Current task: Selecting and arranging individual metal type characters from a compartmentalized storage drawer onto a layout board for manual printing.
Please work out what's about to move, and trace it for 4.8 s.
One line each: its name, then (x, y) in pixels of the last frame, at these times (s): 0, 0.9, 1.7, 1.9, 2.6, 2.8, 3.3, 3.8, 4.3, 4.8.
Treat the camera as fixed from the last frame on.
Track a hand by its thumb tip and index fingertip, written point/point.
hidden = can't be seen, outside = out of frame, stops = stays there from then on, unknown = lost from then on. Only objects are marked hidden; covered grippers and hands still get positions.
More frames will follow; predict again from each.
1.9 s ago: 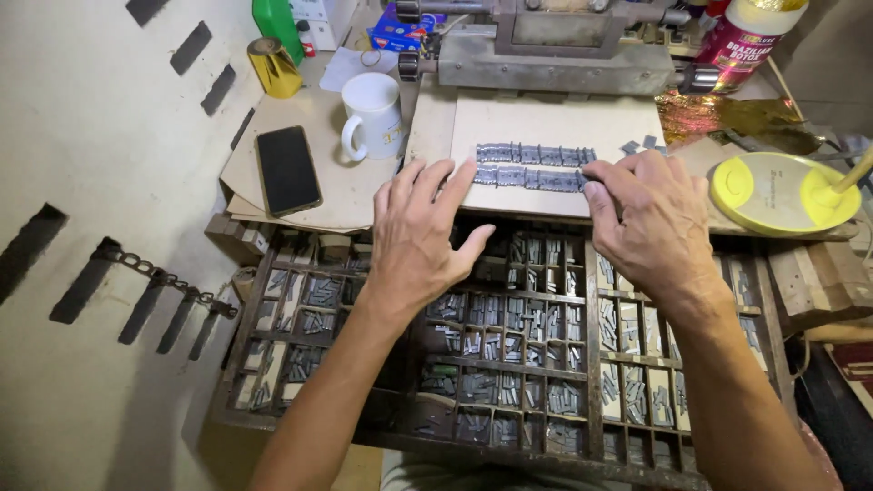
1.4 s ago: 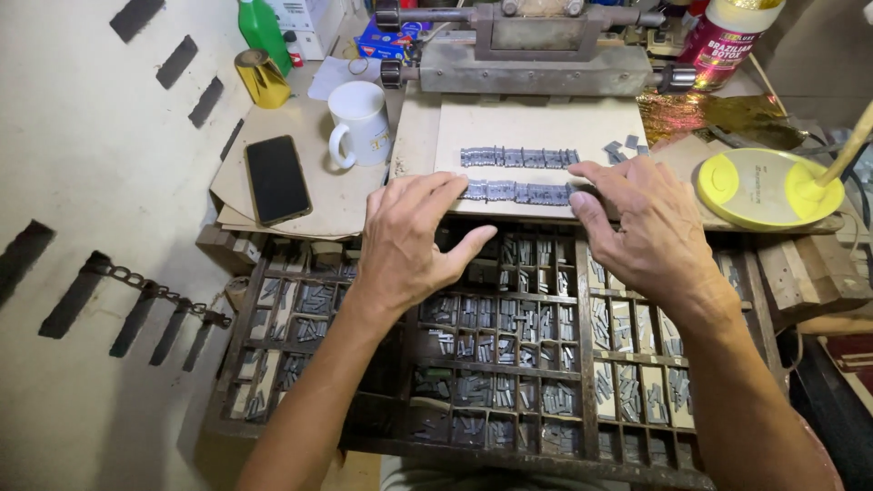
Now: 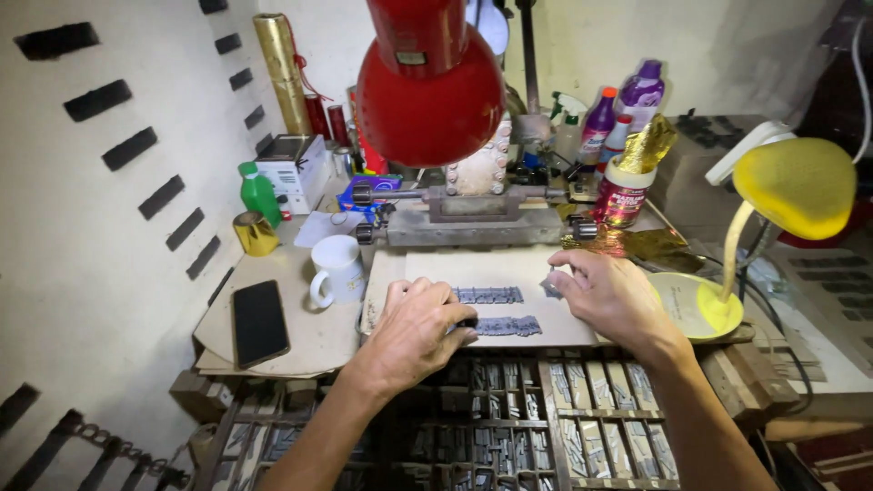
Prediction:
small bunch of metal type: (531, 326) (531, 326) (512, 327) (514, 328) (552, 319) (543, 322) outside outside outside outside
small bunch of metal type: (488, 326) (467, 325) stops
left hand: (469, 335)/(472, 323) (492, 284)/(505, 269) (418, 353)/(419, 319) (418, 357)/(419, 323) (429, 379)/(422, 323) (479, 401)/(481, 365) outside outside outside outside
right hand: (556, 277)/(550, 264) (565, 280)/(554, 263) (513, 336)/(496, 303) (512, 337)/(494, 306) (540, 329)/(545, 297) (544, 338)/(553, 328) outside outside outside outside

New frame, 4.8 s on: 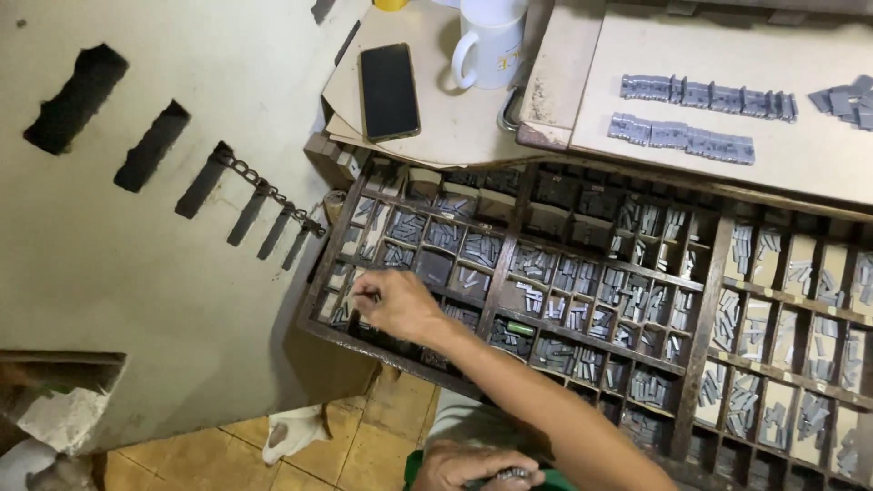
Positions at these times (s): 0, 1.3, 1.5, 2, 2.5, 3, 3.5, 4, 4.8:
small bunch of metal type: (511, 473) (509, 350) (506, 358) (494, 374) (476, 373) (465, 330) (537, 359) (538, 362) hidden
left hand: (530, 480)/(542, 463) (508, 358)/(513, 331) (510, 366)/(515, 347) (504, 378)/(517, 367) (482, 376)/(494, 362) (472, 339)/(479, 320) (531, 367)/(543, 338) (537, 371)/(546, 344) (387, 181)/(390, 189)
right hand: (358, 306)/(349, 309) (519, 357)/(511, 340) (538, 360)/(531, 358) (611, 338)/(626, 308) (400, 203)/(397, 207) (492, 264)/(481, 262) (542, 369)/(539, 349) (545, 371)/(540, 355) (603, 374)/(599, 361)

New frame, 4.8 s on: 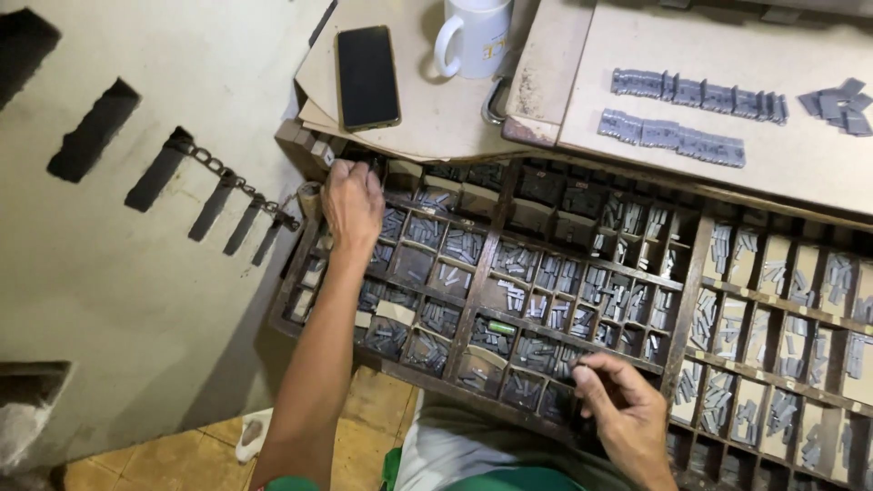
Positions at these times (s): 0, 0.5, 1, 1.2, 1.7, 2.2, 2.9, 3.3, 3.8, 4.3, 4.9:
small bunch of metal type: hidden hidden (564, 374) (558, 379) (538, 377) (549, 385) hidden hidden hidden hidden hidden
small bunch of metal type: (719, 149) (719, 149) (719, 149) (719, 149) (719, 149) (719, 149) (719, 149) (719, 149) (719, 149) (719, 149) (701, 150)
left hand: (364, 175)/(366, 184) (445, 274)/(452, 254) (561, 384)/(573, 356) (555, 385)/(574, 356) (544, 389)/(552, 360) (549, 390)/(567, 362) (431, 300)/(432, 286) (443, 248)/(440, 222) (336, 285)/(336, 271) (340, 287)/(334, 272) (347, 291)/(342, 276)
right hand: (581, 378)/(578, 365) (637, 381)/(636, 367) (579, 402)/(574, 370) (561, 395)/(560, 370) (619, 366)/(617, 354) (551, 405)/(554, 374) (574, 383)/(572, 372) (564, 375)/(562, 360) (396, 336)/(394, 331) (607, 308)/(599, 293) (702, 165)/(697, 142)

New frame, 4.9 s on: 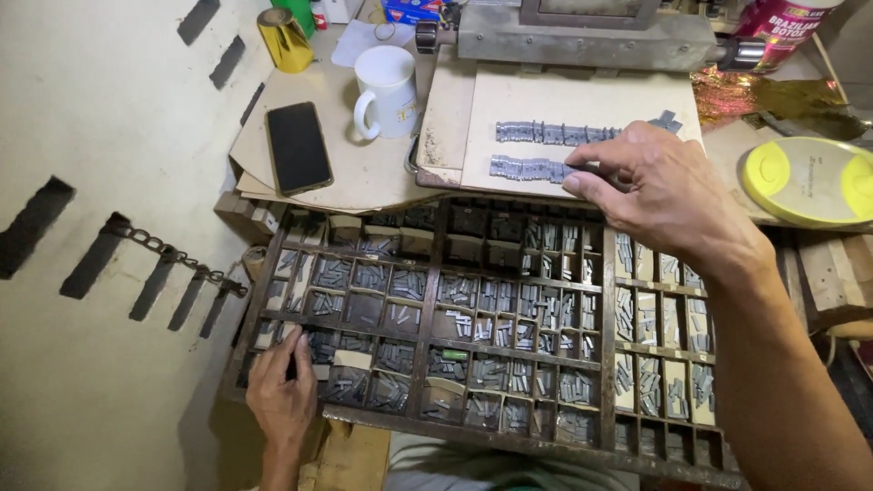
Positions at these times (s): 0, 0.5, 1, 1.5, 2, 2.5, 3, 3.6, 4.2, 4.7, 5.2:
small bunch of metal type: (574, 173) (595, 177) (606, 174) (597, 242) (529, 383) (512, 397) (409, 384) (480, 397) (492, 399) (494, 405) (494, 406)
left hand: (304, 343)/(297, 330) (318, 333)/(319, 328) (443, 314)/(440, 292) (563, 271)/(586, 227) (536, 394)/(537, 371) (523, 406)/(529, 387) (420, 391)/(431, 382) (487, 408)/(492, 383) (493, 408)/(501, 384) stops
right hand: (573, 184)/(570, 168) (586, 183)/(592, 154) (603, 191)/(601, 145) (587, 267)/(590, 239) (544, 394)/(534, 370) (552, 404)/(543, 398) (452, 421)/(443, 408) (559, 361)/(555, 345) (529, 398)/(518, 382) (515, 411)/(506, 391) (509, 415)/(504, 390)

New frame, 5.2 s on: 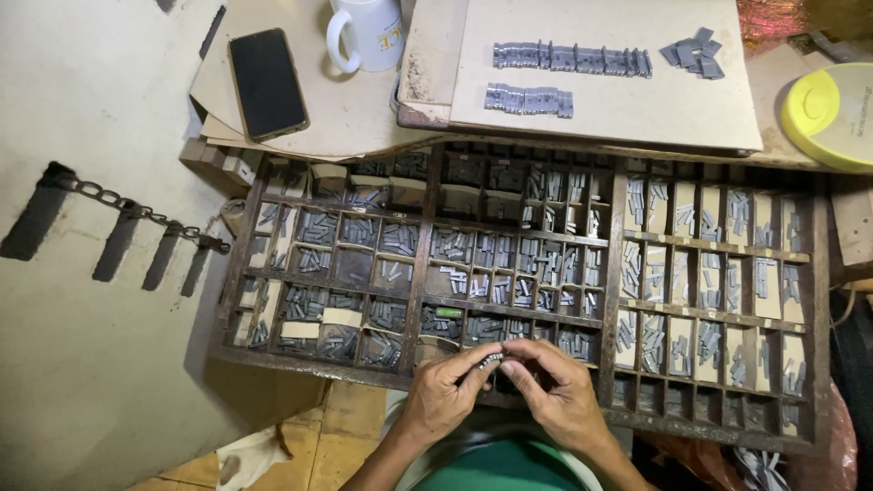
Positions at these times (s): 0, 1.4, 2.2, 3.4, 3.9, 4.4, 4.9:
small bunch of metal type: (490, 360) (379, 331) (464, 354) (365, 394) (368, 376) (411, 367) (394, 383)
left hand: (493, 368)/(498, 343) (393, 337)/(400, 322) (466, 360)/(476, 329) (376, 398)/(381, 382) (378, 379)/(384, 351) (417, 375)/(424, 350) (404, 386)/(409, 363)
right hand: (505, 369)/(501, 344) (447, 374)/(443, 367) (475, 366)/(468, 343) (259, 314)/(253, 320) (323, 334)/(318, 331) (422, 361)/(400, 352) (369, 317)/(362, 312)

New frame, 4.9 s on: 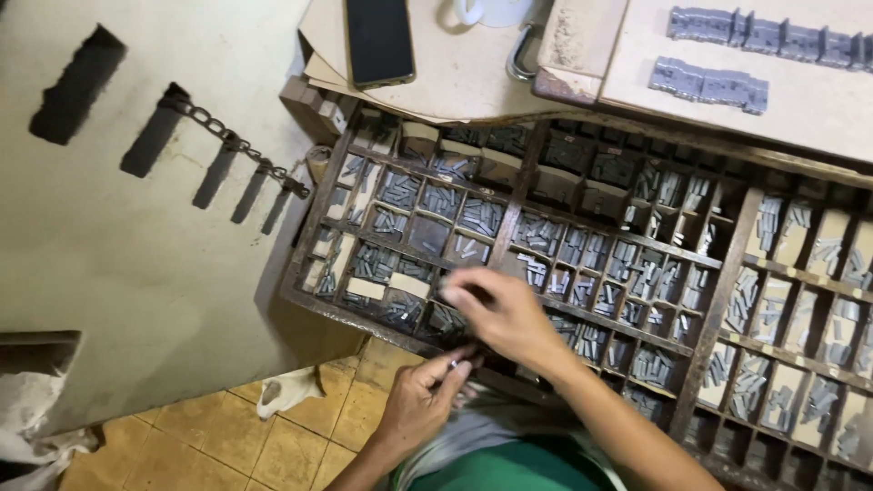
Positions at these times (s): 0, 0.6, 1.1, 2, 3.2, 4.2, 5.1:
small bunch of metal type: (738, 90) (738, 90) (738, 90) (738, 90) (739, 88) (785, 104) (575, 364)
left hand: (465, 370)/(471, 347) (447, 369)/(455, 339) (473, 377)/(482, 353) (551, 379)/(573, 346) (538, 348)/(544, 318) (622, 276)/(628, 229) (572, 376)/(582, 349)
right hand: (448, 296)/(439, 289) (382, 266)/(378, 264) (498, 345)/(504, 305) (559, 390)/(563, 368) (772, 120)/(759, 92) (784, 130)/(802, 105) (589, 378)/(586, 350)

